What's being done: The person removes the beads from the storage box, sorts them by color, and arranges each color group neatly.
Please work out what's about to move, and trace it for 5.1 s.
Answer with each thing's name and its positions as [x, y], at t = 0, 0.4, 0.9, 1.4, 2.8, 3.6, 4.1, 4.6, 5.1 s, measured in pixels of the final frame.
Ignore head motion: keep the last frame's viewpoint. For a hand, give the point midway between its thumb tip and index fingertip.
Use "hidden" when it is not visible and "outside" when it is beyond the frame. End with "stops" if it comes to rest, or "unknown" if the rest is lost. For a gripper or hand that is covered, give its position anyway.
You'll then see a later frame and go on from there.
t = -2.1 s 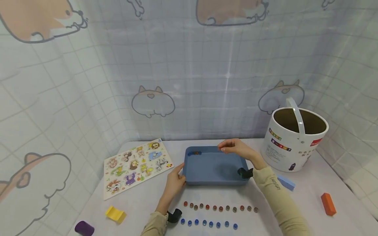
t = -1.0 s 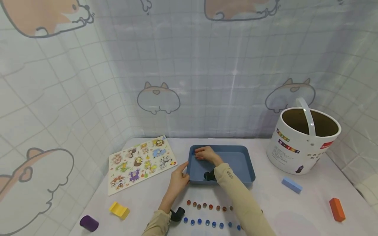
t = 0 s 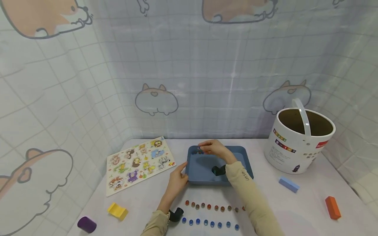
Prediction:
blue glass bead: [200, 148] [220, 146] [236, 174] [246, 205] [245, 226] stops
blue glass bead: [199, 152] [199, 152] [199, 152] [199, 152] [199, 152] hidden hidden hidden [208, 144]
right hand: [195, 147] [215, 147] [233, 175] [242, 208] [228, 168] [193, 152] [186, 155] [187, 153] [204, 144]

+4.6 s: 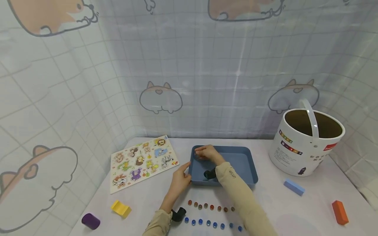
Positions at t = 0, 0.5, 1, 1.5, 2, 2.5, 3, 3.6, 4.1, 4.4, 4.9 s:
blue glass bead: hidden [212, 144] [239, 163] [260, 194] [259, 219] [258, 229] stops
right hand: [191, 153] [208, 144] [235, 164] [255, 195] [256, 223] [254, 232] [254, 195] [213, 150] [199, 154] [195, 155] [191, 155]

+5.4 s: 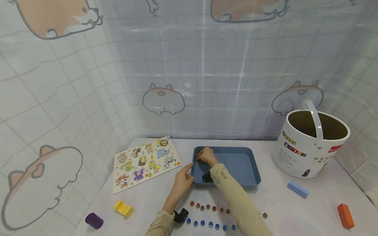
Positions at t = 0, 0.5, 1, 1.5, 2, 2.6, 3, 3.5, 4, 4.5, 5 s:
red glass bead: hidden [208, 149] [245, 153] [269, 178] [275, 206] [273, 215] stops
red glass bead: [198, 154] [198, 154] [198, 154] [198, 154] [198, 154] [198, 154] [198, 154] [198, 154] [198, 154] [198, 154] [206, 149]
right hand: [191, 159] [203, 149] [239, 153] [265, 182] [273, 209] [270, 212] [264, 181] [218, 153] [200, 152] [195, 154] [191, 154]

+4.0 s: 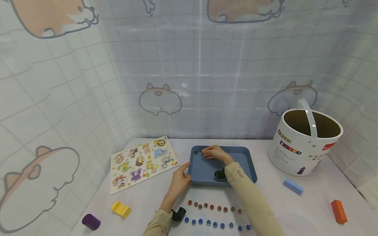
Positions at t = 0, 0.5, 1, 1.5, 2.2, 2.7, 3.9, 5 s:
red glass bead: [196, 152] [196, 152] [203, 148] [210, 144] [245, 159] [270, 191] [277, 213] [277, 213]
right hand: [198, 152] [193, 153] [189, 153] [205, 143] [240, 160] [267, 193] [272, 206] [206, 153]

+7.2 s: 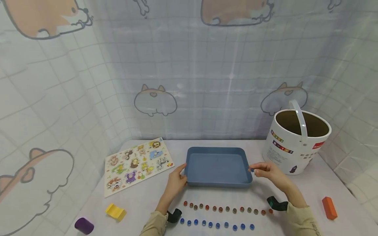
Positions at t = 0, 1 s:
blue glass bead: [252, 170] [259, 220]
right hand: [248, 171] [255, 223]

